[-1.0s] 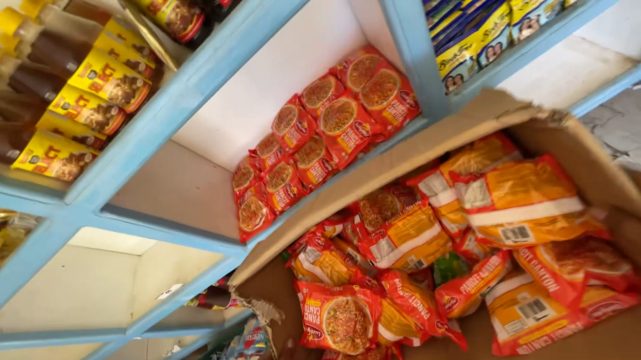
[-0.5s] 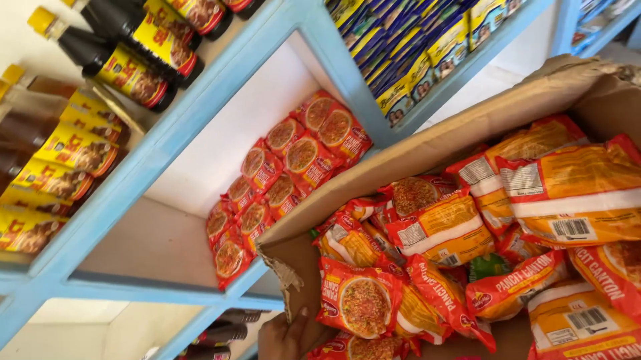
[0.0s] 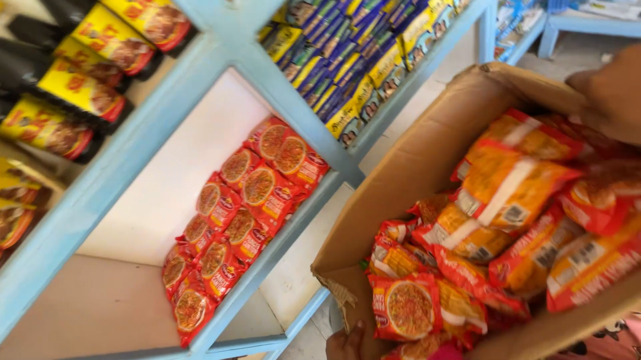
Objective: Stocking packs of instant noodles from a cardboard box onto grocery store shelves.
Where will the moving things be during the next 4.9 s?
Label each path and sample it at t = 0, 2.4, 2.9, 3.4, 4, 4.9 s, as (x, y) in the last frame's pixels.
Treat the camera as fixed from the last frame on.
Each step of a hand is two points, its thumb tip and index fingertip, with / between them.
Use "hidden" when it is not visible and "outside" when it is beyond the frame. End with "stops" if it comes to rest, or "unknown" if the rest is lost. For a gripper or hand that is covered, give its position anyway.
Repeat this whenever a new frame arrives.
cardboard box: (491, 225) (474, 260) stops
red Pancit Canton noodle pack: (593, 265) (593, 265) (593, 265) (593, 265) (593, 265) (417, 318)
right hand: (575, 121)/(580, 94) (306, 98)/(325, 44) (325, 110)/(358, 45) (442, 307)/(448, 271) outside (422, 303)/(428, 279)

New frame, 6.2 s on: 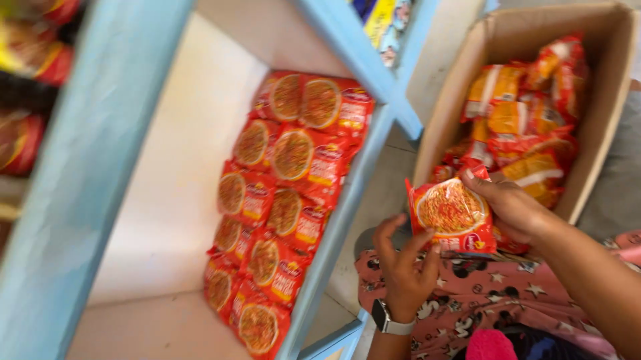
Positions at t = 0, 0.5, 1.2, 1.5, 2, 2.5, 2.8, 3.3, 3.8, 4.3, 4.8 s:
red Pancit Canton noodle pack: (453, 215) (299, 207) (269, 221) (272, 225) (272, 221) (265, 216) (261, 213) (253, 207) (217, 226) stops
red Pancit Canton noodle pack: (474, 194) (474, 194) (474, 194) (474, 194) (474, 194) (474, 194) (474, 194) (474, 194) (474, 194) (458, 196) (454, 188)
left hand: (439, 250)/(435, 234) (276, 249)/(254, 222) (243, 219)/(244, 215) (248, 218)/(244, 214) (248, 217)/(243, 215) (250, 214)/(247, 210) (247, 213)/(245, 210) (216, 214)/(215, 208) (247, 242)/(237, 212) (455, 206)/(450, 184) (463, 205)/(449, 187)
right hand: (469, 172)/(448, 184) (278, 163)/(286, 167) (257, 223)/(242, 218) (256, 225)/(245, 221) (258, 224)/(238, 216) (262, 226)/(245, 216) (258, 223)/(242, 211) (244, 197)/(229, 191) (457, 174)/(451, 164) (475, 213)/(478, 200) (470, 209)/(475, 204)

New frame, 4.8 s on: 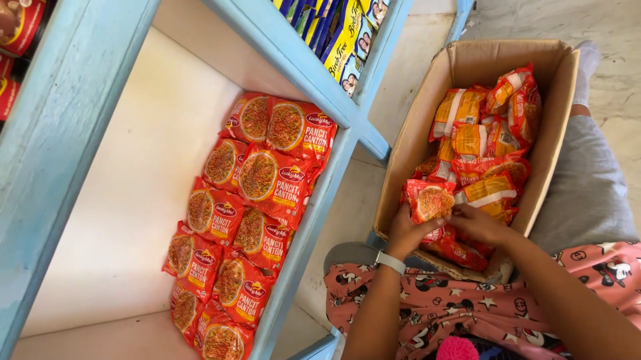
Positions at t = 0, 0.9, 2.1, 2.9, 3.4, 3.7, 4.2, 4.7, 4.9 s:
red Pancit Canton noodle pack: (431, 203) (430, 210) (178, 315) (238, 348) (240, 347) (198, 356) (139, 332) stops
left hand: (440, 221)/(426, 202) (400, 198)/(411, 193) (207, 351)/outside (229, 342)/(217, 331) (245, 340)/(235, 325) (232, 357)/(212, 333) (356, 315)/(338, 284) (441, 267)/(437, 242) (445, 261)/(442, 239)
right hand: (447, 223)/(452, 216) (450, 224)/(446, 204) (205, 296)/(195, 273) (240, 293)/(237, 279) (238, 309)/(235, 298) (223, 340)/(218, 333) unknown

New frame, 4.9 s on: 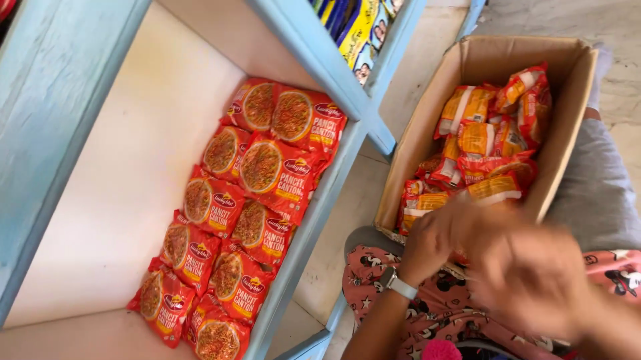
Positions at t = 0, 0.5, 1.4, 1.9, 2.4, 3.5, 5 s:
red Pancit Canton noodle pack: (424, 208) (427, 209) (438, 219) (444, 197) (452, 209) (248, 216) (246, 216)
left hand: (459, 237)/(456, 216) (462, 250)/(444, 222) (419, 203)/(408, 197) (439, 214)/(436, 204) (446, 217)/(440, 210) (280, 247)/(261, 236) (382, 337)/(381, 316)
right hand: (458, 249)/(482, 256) (466, 222)/(468, 215) (452, 227)/(454, 205) (458, 205)/(457, 198) (457, 208)/(460, 196) (242, 218)/(219, 188) outside/(392, 343)

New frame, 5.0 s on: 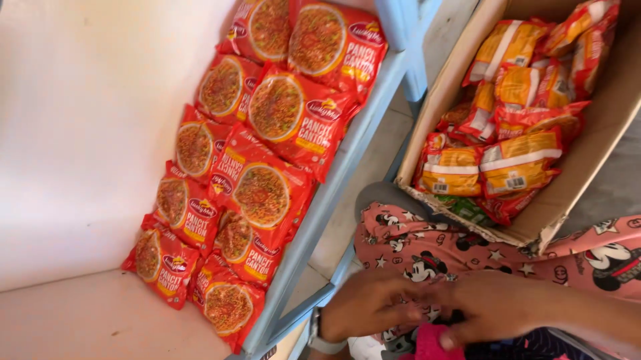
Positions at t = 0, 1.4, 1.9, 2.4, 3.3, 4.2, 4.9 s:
red Pancit Canton noodle pack: (449, 169) (449, 169) (449, 169) (441, 158) (461, 171) (464, 165) (460, 163)
right hand: (455, 351)/(425, 319) (580, 181)/(577, 183) (481, 200)/(480, 183) (475, 201)/(467, 189) (496, 154)/(493, 148) (483, 156)/(493, 141) (472, 175)/(478, 155)

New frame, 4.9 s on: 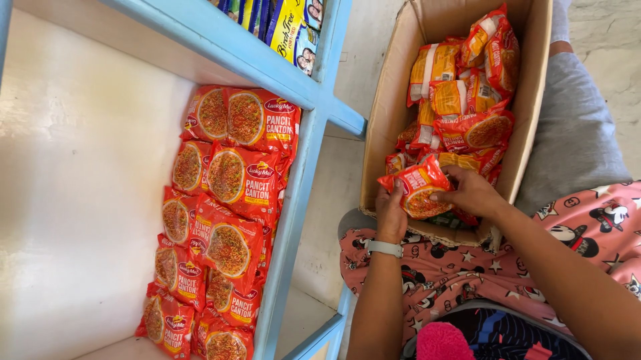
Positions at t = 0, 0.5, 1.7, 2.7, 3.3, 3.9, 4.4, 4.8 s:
red Pancit Canton noodle pack: (419, 187) (433, 198) (421, 167) (400, 170) (398, 169) (398, 171) (399, 172) (403, 169)
left hand: (396, 181)/(396, 173) (409, 183)/(417, 180) (425, 191)/(423, 183) (410, 191)/(408, 178) (395, 185)/(402, 177) (402, 188)/(404, 176) (402, 189)/(402, 176) (397, 188)/(399, 174)
right hand: (431, 197)/(434, 176) (448, 165)/(440, 169) (456, 164)/(453, 154) (442, 181)/(443, 181) (441, 185)/(439, 184) (451, 174)/(450, 172) (449, 177)/(447, 173) (444, 191)/(438, 185)

